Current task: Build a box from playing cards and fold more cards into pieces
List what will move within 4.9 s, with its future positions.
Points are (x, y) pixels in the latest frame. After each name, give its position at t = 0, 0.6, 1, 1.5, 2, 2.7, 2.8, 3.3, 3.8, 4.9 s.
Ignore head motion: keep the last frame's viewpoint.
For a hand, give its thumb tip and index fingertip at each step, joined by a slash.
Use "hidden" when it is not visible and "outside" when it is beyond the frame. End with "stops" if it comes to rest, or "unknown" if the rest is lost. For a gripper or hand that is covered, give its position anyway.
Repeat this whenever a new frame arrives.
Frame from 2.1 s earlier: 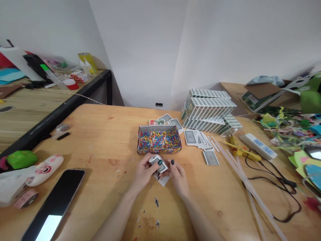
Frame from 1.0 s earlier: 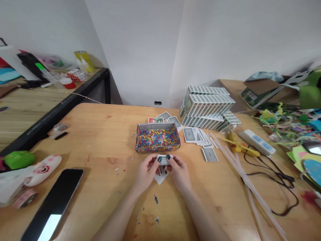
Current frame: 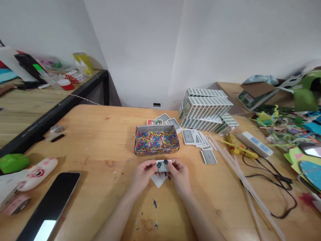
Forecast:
folded green-backed playing card: (163, 166) (162, 167) (162, 168) (155, 170) (159, 166) (158, 168) (158, 168) (157, 171) (157, 172) (160, 163)
left hand: (160, 165)/(161, 164) (160, 165)/(162, 165) (159, 165)/(160, 163) (158, 165)/(158, 165) (159, 165)/(157, 167) (158, 166)/(152, 172) (158, 167)/(151, 173) (156, 162)/(155, 169) (156, 162)/(155, 171) (156, 162)/(155, 168)
right hand: (167, 162)/(167, 166) (167, 161)/(168, 168) (167, 163)/(167, 169) (159, 171)/(157, 175) (163, 167)/(163, 172) (163, 168)/(161, 174) (162, 168)/(162, 175) (161, 169)/(164, 179) (161, 170)/(163, 181) (166, 166)/(163, 159)

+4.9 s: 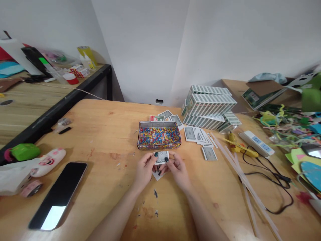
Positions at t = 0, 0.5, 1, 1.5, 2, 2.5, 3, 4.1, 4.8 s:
folded green-backed playing card: (161, 157) (165, 158) (164, 158) (166, 158) (167, 162) (167, 169) (168, 170) (161, 169) (161, 166)
ace of clubs playing card: (158, 174) (158, 174) (158, 174) (158, 174) (154, 159) stops
left hand: (158, 156)/(157, 162) (159, 160)/(162, 163) (158, 161)/(159, 150) (160, 158)/(161, 160) (167, 168)/(165, 173) (164, 163)/(161, 172) (164, 165)/(163, 173) (163, 159)/(165, 160) (163, 156)/(163, 161)
right hand: (167, 160)/(164, 153) (170, 159)/(167, 161) (170, 158)/(172, 149) (171, 157)/(170, 154) (171, 158)/(169, 159) (167, 160)/(166, 165) (167, 160)/(166, 163) (163, 163)/(162, 168) (166, 167)/(161, 170)

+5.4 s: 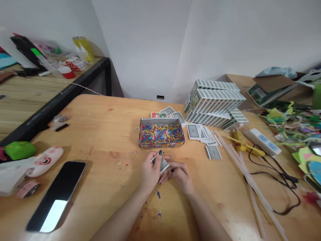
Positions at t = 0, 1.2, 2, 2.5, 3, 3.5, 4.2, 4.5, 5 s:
folded green-backed playing card: (162, 165) (178, 155) (169, 161) (173, 156) (172, 155) (178, 156) stops
ace of clubs playing card: (156, 158) (156, 158) (156, 158) (161, 166) (162, 167) (160, 167) (165, 161) (165, 161) (166, 166)
left hand: (161, 154)/(163, 157) (162, 168)/(166, 166) (163, 160)/(162, 168) (164, 178)/(159, 153) (163, 176)/(159, 153) (160, 161)/(157, 147) (162, 160)/(161, 153) (161, 160)/(160, 152) (171, 182)/(164, 150)
right hand: (168, 171)/(161, 174) (181, 154)/(178, 155) (174, 154)/(172, 159) (180, 152)/(180, 151) (175, 155)/(173, 155) (167, 162)/(164, 164) (170, 160)/(168, 157) (170, 159)/(167, 155) (169, 165)/(165, 158)

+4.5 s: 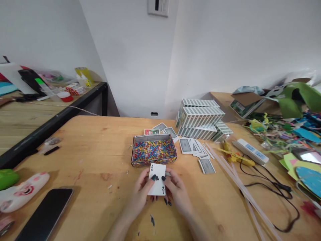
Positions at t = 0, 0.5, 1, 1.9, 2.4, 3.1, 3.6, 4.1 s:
ace of clubs playing card: (157, 179) (158, 184) (150, 179) (149, 182) (151, 177) (153, 180) (159, 177) (161, 177)
left hand: (154, 178)/(154, 169) (165, 202)/(157, 167) (160, 186)/(154, 171) (159, 182)/(158, 181) (157, 178)/(155, 170) (158, 181)/(157, 178) (154, 178)/(158, 175) (157, 181)/(159, 173)
right hand: (164, 176)/(161, 172) (163, 182)/(159, 176) (162, 191)/(156, 175) (158, 185)/(158, 188) (161, 180)/(159, 174) (160, 180)/(155, 179) (164, 177)/(161, 176) (167, 174)/(163, 173)

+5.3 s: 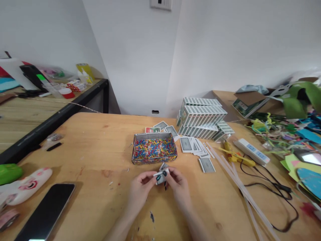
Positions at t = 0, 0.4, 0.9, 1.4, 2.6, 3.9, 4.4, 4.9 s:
ace of clubs playing card: (161, 176) (161, 178) (161, 178) (159, 179) (158, 184) (161, 176) (161, 178) (161, 179)
right hand: (166, 173)/(163, 172) (166, 174)/(163, 174) (165, 171)/(162, 175) (165, 170)/(161, 173) (164, 174)/(160, 180) (166, 172)/(163, 173) stops

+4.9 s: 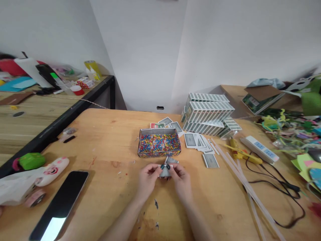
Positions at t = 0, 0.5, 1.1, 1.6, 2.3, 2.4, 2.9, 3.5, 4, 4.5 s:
ace of clubs playing card: (165, 171) (165, 171) (165, 172) (165, 172) (161, 177) (158, 178) (160, 172) (160, 172) (159, 174) (158, 176)
left hand: (162, 167)/(163, 169) (162, 168)/(163, 170) (162, 168)/(163, 170) (162, 169)/(163, 170) (161, 170)/(160, 174) (162, 171)/(160, 174) (163, 169)/(162, 169) (161, 169)/(161, 172) (157, 165)/(157, 174) (156, 165)/(157, 177)
right hand: (170, 167)/(167, 167) (170, 167)/(168, 169) (170, 168)/(168, 168) (170, 168)/(168, 169) (165, 173)/(165, 177) (163, 176)/(164, 181) (165, 173)/(166, 179) (164, 174)/(165, 178) (162, 176)/(163, 180) (161, 177)/(162, 181)

